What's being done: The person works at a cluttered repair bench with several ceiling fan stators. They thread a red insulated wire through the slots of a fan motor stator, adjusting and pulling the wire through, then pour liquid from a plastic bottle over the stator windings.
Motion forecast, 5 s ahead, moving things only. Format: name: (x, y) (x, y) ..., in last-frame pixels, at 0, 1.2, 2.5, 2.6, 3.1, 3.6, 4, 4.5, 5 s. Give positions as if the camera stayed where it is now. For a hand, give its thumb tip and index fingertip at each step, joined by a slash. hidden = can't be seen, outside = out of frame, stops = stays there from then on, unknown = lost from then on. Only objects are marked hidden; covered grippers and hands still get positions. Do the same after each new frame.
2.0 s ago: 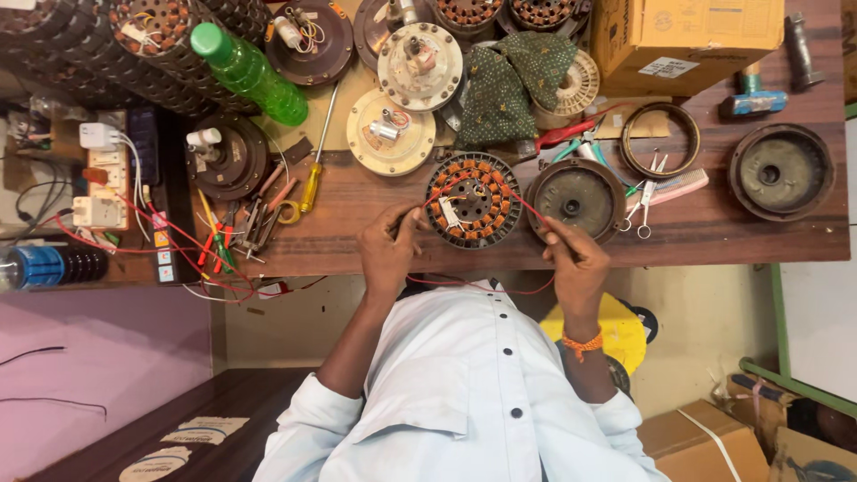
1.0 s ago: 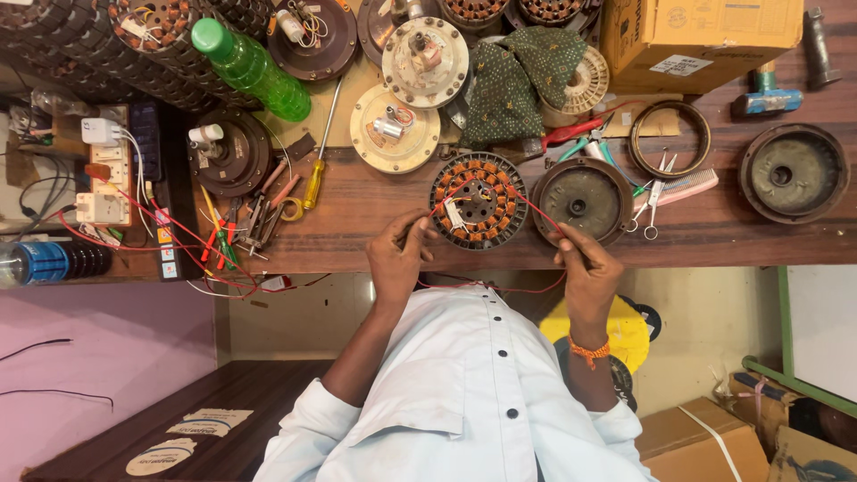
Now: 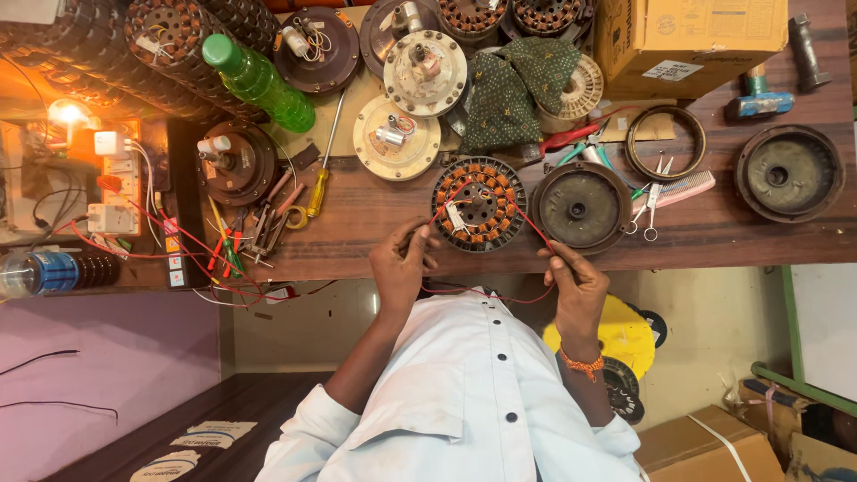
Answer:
red test lead wire: (443, 208) (456, 222) (461, 228) (455, 226) (454, 204) (455, 208) (461, 218) (465, 233) (452, 226)
left hand: (426, 228)/(429, 219) (438, 241)/(442, 232) (450, 252)/(448, 239) (440, 245)/(438, 234) (440, 223)/(436, 211) (443, 229)/(436, 217) (446, 243)/(443, 228) (449, 260)/(449, 246) (438, 244)/(436, 235)

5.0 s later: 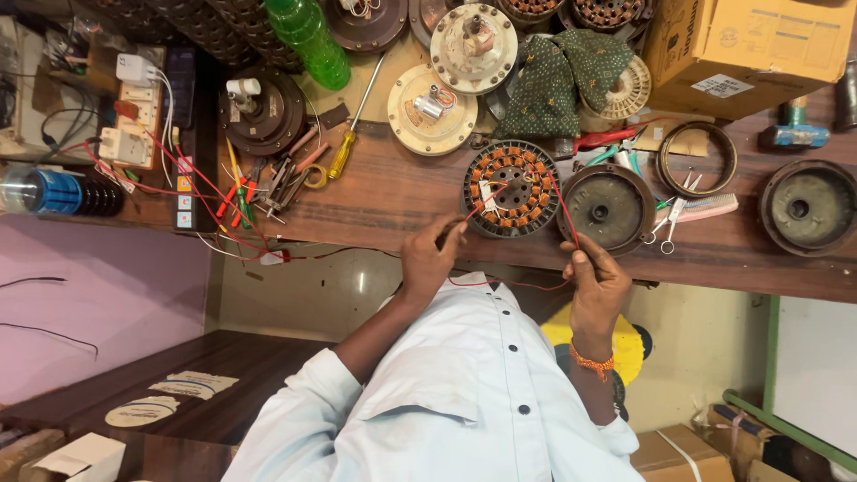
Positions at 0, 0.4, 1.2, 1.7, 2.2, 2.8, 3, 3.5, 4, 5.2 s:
red test lead wire: (478, 208) (506, 236) (489, 209) (509, 233) (528, 221) (634, 263) (673, 292) (623, 316) (644, 315) hidden
red test lead wire: (566, 217) (570, 220) (570, 219) (573, 221) (604, 216) (660, 257) (691, 290) (636, 334) (661, 332) hidden
left hand: (461, 224)/(460, 214) (482, 244)/(481, 232) (475, 229)/(470, 217) (489, 245)/(489, 233) (518, 243)/(525, 238) (410, 184)/(380, 165) (230, 120)/(173, 112) (152, 69)/(122, 56) (133, 66)/(105, 53) outside
right hand: (577, 253)/(578, 233) (580, 257)/(582, 237) (579, 256)/(581, 237) (581, 255)/(584, 235) (583, 241)/(575, 228) (659, 246)/(659, 246) (707, 287)/(704, 273) (605, 316)/(604, 313) (629, 309)/(624, 309) (406, 279)/(414, 264)

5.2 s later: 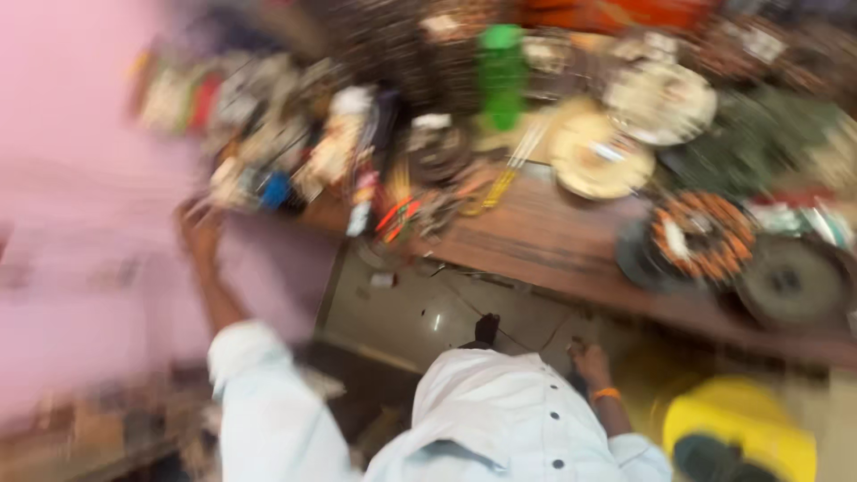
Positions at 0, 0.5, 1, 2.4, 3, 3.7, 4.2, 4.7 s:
plastic bottle with blue label: (272, 189) (275, 192) hidden (754, 407) (692, 382) (756, 357) (789, 352) (842, 340)
white bottle cap: hidden (235, 179) hidden (583, 194) (571, 223) stops
left hand: (222, 180)/(210, 168) (243, 170)/(241, 154) unknown
right hand: (549, 325)/(556, 312) (619, 388)/(615, 380) (584, 378)/(568, 337) (713, 411)/(789, 387) (672, 412)/(751, 354) (717, 362)/(813, 322) (745, 372)/(828, 310) (794, 359)/(814, 283)

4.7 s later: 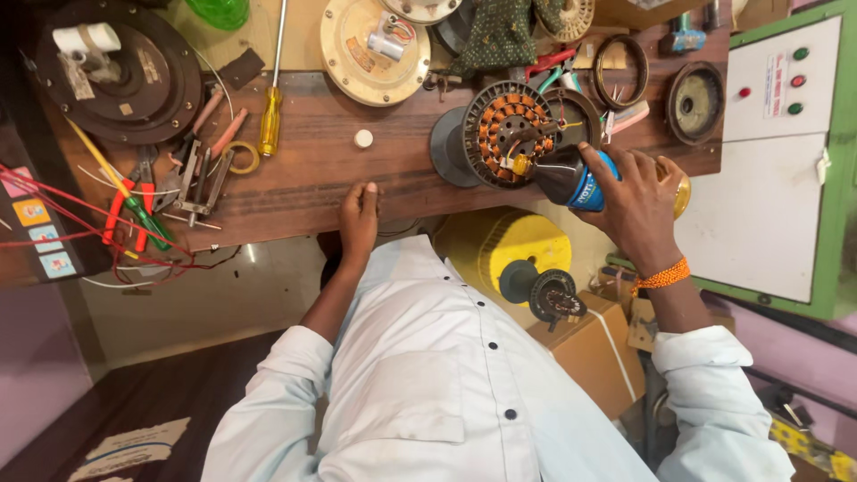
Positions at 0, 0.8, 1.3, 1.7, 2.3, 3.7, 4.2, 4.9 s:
fan stator with copper windings: (510, 134) (510, 134) (510, 134) (510, 134) (510, 134) (511, 134) (495, 148) (497, 146)
plastic bottle with blue label: (596, 179) (600, 169) (604, 172) (599, 168) (611, 168) (590, 214) (637, 234) (599, 79)
left hand: (374, 175)/(382, 191) (395, 188)/(394, 193) (392, 190)/(392, 194) (393, 192)/(391, 194) (403, 200)/(401, 197) (462, 120)/(455, 100) (523, 81)/(527, 79) (345, 245)/(345, 239)
right hand: (576, 210)/(583, 146) (583, 198)/(586, 140) (588, 200)/(589, 144) (585, 200)/(587, 137) (592, 198)/(593, 138) (589, 223)/(631, 172) (633, 223)/(691, 197) (587, 121)/(575, 52)

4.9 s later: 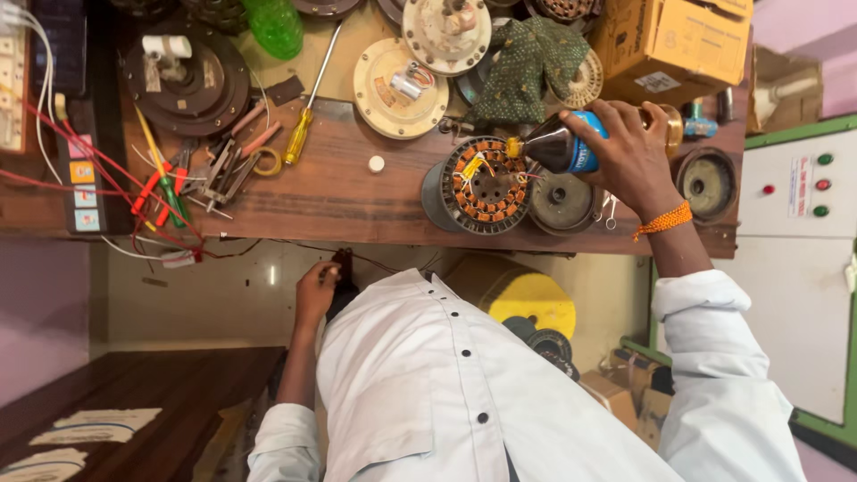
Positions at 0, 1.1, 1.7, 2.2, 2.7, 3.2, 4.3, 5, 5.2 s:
plastic bottle with blue label: (587, 141) (583, 140) (596, 176) (588, 218) (558, 253) (545, 238) (584, 225) (588, 185) (585, 178)
left hand: (340, 259)/(343, 255) (295, 279)/(309, 286) (292, 269)/(306, 277) (295, 252)/(309, 265) (300, 233)/(315, 254) (297, 232)/(313, 254) (311, 234)/(323, 248) (303, 228)/(322, 249) (303, 231)/(324, 250)
right hand: (576, 178)/(563, 113) (583, 180)/(548, 117) (588, 212)/(576, 143) (572, 248)/(578, 182) (539, 278)/(554, 214) (529, 269)/(537, 202) (567, 255)/(575, 190) (578, 220)/(575, 150) (580, 212)/(570, 141)

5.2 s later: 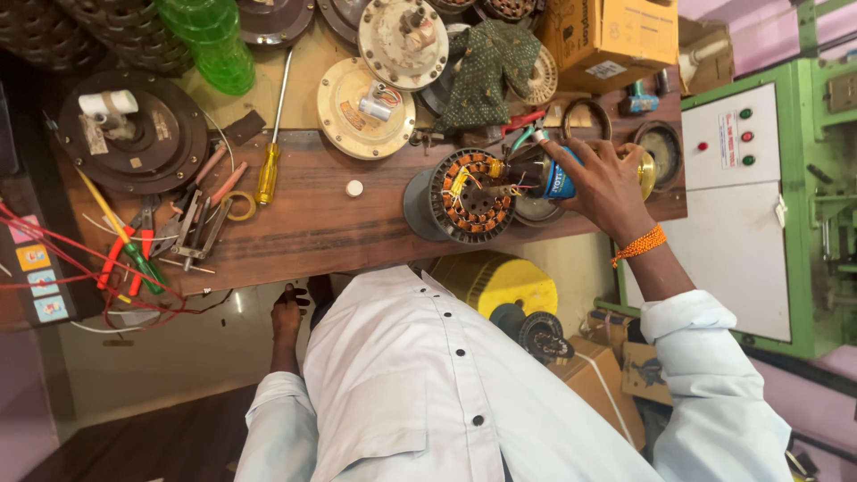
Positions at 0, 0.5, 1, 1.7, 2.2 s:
plastic bottle with blue label: (562, 173) (545, 159) (554, 183) (549, 166) (559, 164)
left hand: (288, 267)/(311, 281) (290, 273)/(313, 282) (336, 265)/(336, 261) (399, 249)/(396, 239) (361, 251)/(357, 245)
right hand: (561, 205)/(545, 141) (548, 191)/(522, 132) (543, 215)/(545, 146) (543, 197)/(535, 137) (559, 195)/(541, 136)

